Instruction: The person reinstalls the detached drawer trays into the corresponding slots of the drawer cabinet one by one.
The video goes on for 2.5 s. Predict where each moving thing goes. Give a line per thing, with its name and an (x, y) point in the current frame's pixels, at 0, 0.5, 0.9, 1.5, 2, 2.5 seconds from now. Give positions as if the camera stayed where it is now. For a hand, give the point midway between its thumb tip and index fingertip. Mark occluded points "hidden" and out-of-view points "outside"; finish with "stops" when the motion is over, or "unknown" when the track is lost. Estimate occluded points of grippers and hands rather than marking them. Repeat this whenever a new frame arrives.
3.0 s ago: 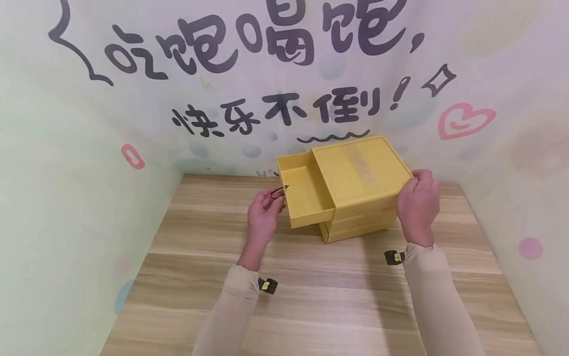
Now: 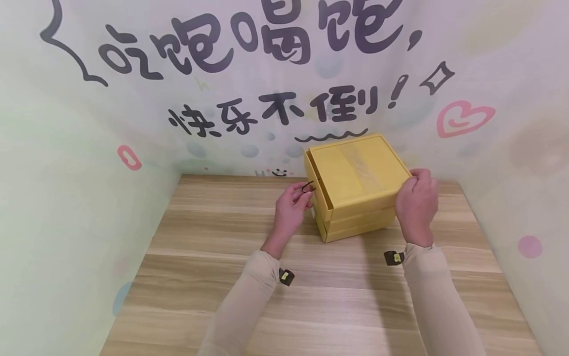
left hand: (310, 188) (313, 188) (314, 188) (314, 187) (314, 186) (300, 171)

